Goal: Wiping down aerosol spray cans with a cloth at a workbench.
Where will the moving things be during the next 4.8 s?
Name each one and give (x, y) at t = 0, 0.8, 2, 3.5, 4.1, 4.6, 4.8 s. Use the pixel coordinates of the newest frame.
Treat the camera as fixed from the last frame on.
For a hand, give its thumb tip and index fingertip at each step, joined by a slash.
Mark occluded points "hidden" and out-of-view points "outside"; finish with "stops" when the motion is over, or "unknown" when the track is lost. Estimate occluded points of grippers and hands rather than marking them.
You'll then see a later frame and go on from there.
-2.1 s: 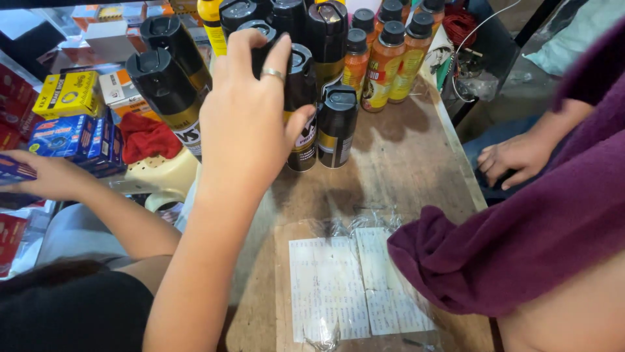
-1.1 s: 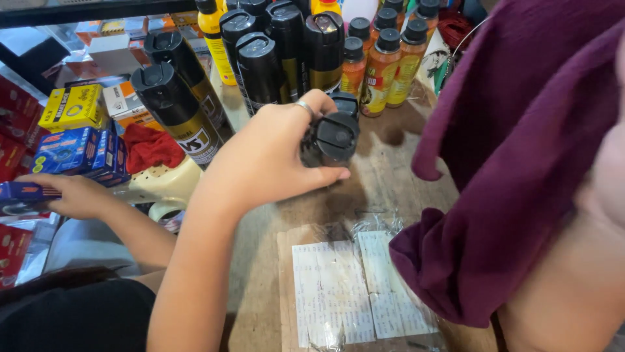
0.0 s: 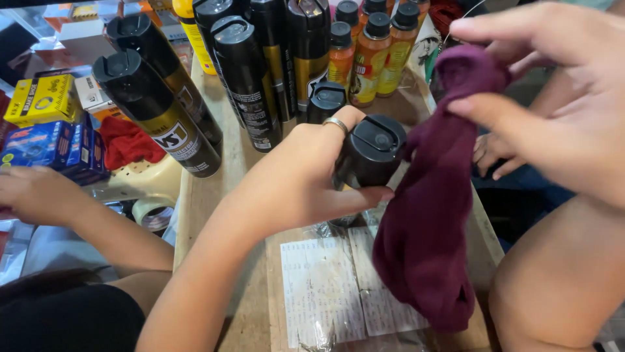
black and gold spray can: (365, 164) (365, 173) (365, 186) (361, 174) stops
maroon cloth: (435, 205) (422, 237) (421, 240) (420, 233) (422, 233) (424, 240) (424, 242)
left hand: (378, 200)/(375, 144) (378, 211)/(381, 159) (380, 217)/(374, 161) (373, 212)/(369, 151) (372, 210)/(365, 147) (369, 210)/(367, 156) (368, 214)/(373, 158)
right hand: (460, 106)/(466, 25) (424, 171)/(407, 161) (404, 166)/(383, 165) (402, 169)/(379, 129) (403, 157)/(380, 130) (422, 155)/(415, 153) (411, 167)/(410, 165)

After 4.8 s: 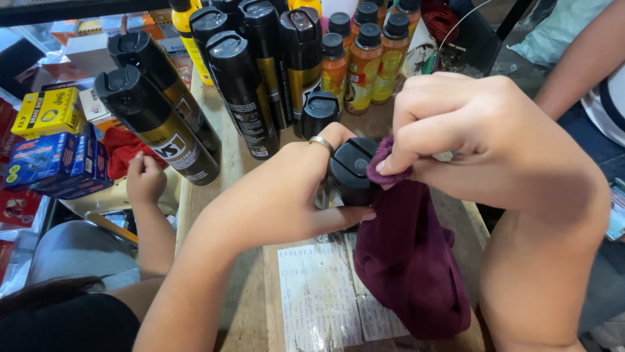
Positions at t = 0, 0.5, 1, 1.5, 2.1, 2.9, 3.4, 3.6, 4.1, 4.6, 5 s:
black and gold spray can: (350, 180) (345, 173) (335, 193) (340, 195) (342, 194) (339, 178) (349, 200) (343, 191) (341, 181) stops
left hand: (358, 220)/(362, 166) (362, 218)/(357, 166) (350, 215)/(361, 163) (351, 217)/(350, 163) (345, 244)/(362, 181) (353, 223)/(354, 168) (353, 245)/(369, 177) (350, 234)/(365, 187) (351, 221)/(348, 168) (353, 219)/(350, 164) (357, 210)/(344, 154)
right hand: (397, 174)/(395, 172) (392, 215)/(360, 195) (348, 174)/(330, 147) (379, 202)/(338, 173) (429, 212)/(383, 223) (386, 181)/(370, 173) (418, 197)/(396, 185) (396, 202)/(380, 169) (378, 178)/(371, 164) (389, 178)/(362, 159) (392, 160)/(360, 137)

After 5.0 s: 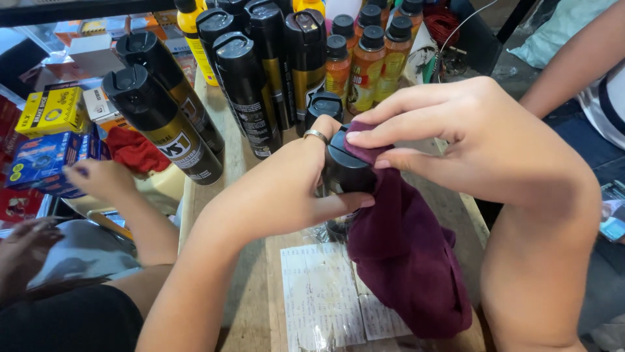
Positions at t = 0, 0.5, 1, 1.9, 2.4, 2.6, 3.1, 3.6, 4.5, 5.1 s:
black and gold spray can: (346, 178) (347, 177) (346, 177) (350, 176) (349, 177) (349, 178) (342, 179) (361, 172) (355, 175) (361, 177)
left hand: (360, 210)/(347, 155) (362, 208)/(348, 153) (361, 210)/(343, 155) (361, 209)/(349, 155) (362, 208)/(346, 158) (361, 210)/(350, 153) (363, 204)/(357, 155) (393, 185)/(339, 136) (347, 203)/(340, 127) (345, 197)/(367, 106)
right hand: (394, 162)/(363, 138) (404, 162)/(371, 136) (382, 173)/(363, 137) (398, 163)/(373, 138) (395, 166)/(372, 139) (415, 147)/(378, 134) (380, 184)/(339, 136) (401, 180)/(361, 119) (391, 188)/(361, 111) (414, 176)/(370, 116)

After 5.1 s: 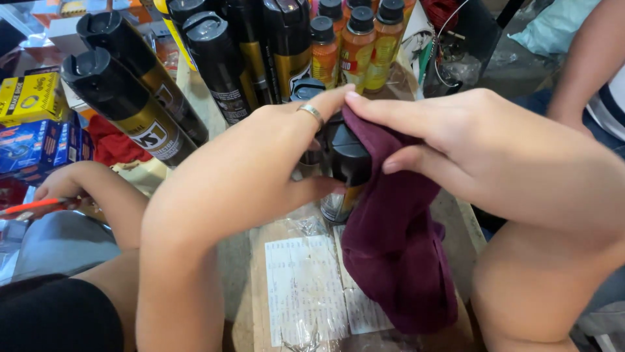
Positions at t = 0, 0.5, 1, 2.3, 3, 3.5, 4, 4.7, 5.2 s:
black and gold spray can: (346, 170) (342, 145) (346, 155) (339, 159) (342, 160) (334, 168) (337, 157) (339, 170) (343, 166)
maroon cloth: (395, 227) (398, 234) (399, 246) (399, 247) (397, 237) (388, 225) (386, 210) stops
left hand: (328, 193)/(352, 93) (360, 160)/(296, 86) (340, 172)/(301, 140) (331, 180)/(319, 13) (345, 184)/(305, 15) (351, 178)/(288, 8) (353, 186)/(328, 100) (332, 161)/(308, 146) (305, 156)/(288, 145)
right hand: (403, 169)/(357, 103) (373, 156)/(347, 71) (369, 173)/(378, 168) (330, 198)/(325, 80) (360, 194)/(326, 118) (364, 162)/(344, 128) (401, 188)/(376, 105) (369, 156)/(357, 72) (388, 140)/(358, 103)

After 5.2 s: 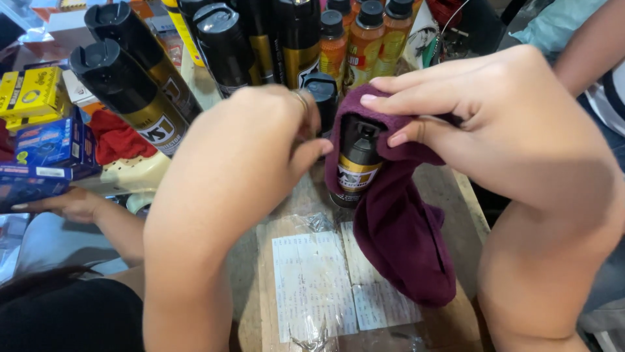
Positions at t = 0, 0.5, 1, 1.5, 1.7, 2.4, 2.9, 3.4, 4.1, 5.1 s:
black and gold spray can: (357, 160) (362, 155) (359, 173) (365, 173) (365, 171) (359, 171) (344, 169) (339, 172) (341, 167) (316, 184)
maroon cloth: (398, 203) (399, 207) (397, 208) (398, 207) (400, 207) (396, 202) (388, 198) (391, 203) (396, 224) (396, 242)
left hand: (317, 150)/(300, 139) (365, 164)/(341, 107) (351, 153)/(325, 142) (317, 177)/(295, 190) (307, 175)/(287, 179) (352, 149)/(328, 77) (359, 176)/(329, 87) (367, 165)/(298, 126) (322, 196)/(344, 74) (338, 180)/(265, 167)
right hand: (405, 134)/(374, 95) (401, 155)/(388, 83) (376, 159)/(364, 67) (370, 150)/(348, 114) (351, 148)/(355, 121) (361, 97)/(334, 119) (360, 144)/(350, 106) (393, 147)/(351, 122) (379, 197)/(352, 147) (353, 234)/(338, 199)

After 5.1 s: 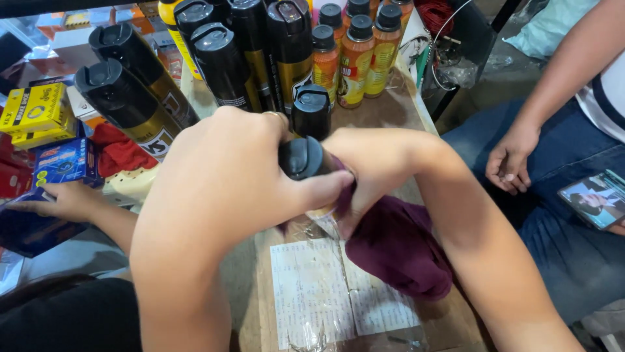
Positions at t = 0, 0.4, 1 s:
black and gold spray can: (314, 186) (267, 189) (315, 200)
maroon cloth: (394, 241) (382, 246) (386, 251)
left hand: (335, 180)/(265, 170) (277, 158)/(206, 197) (286, 221)/(314, 167)
right hand: (352, 234)/(337, 200) (290, 235)/(273, 179) (334, 241)/(325, 193)

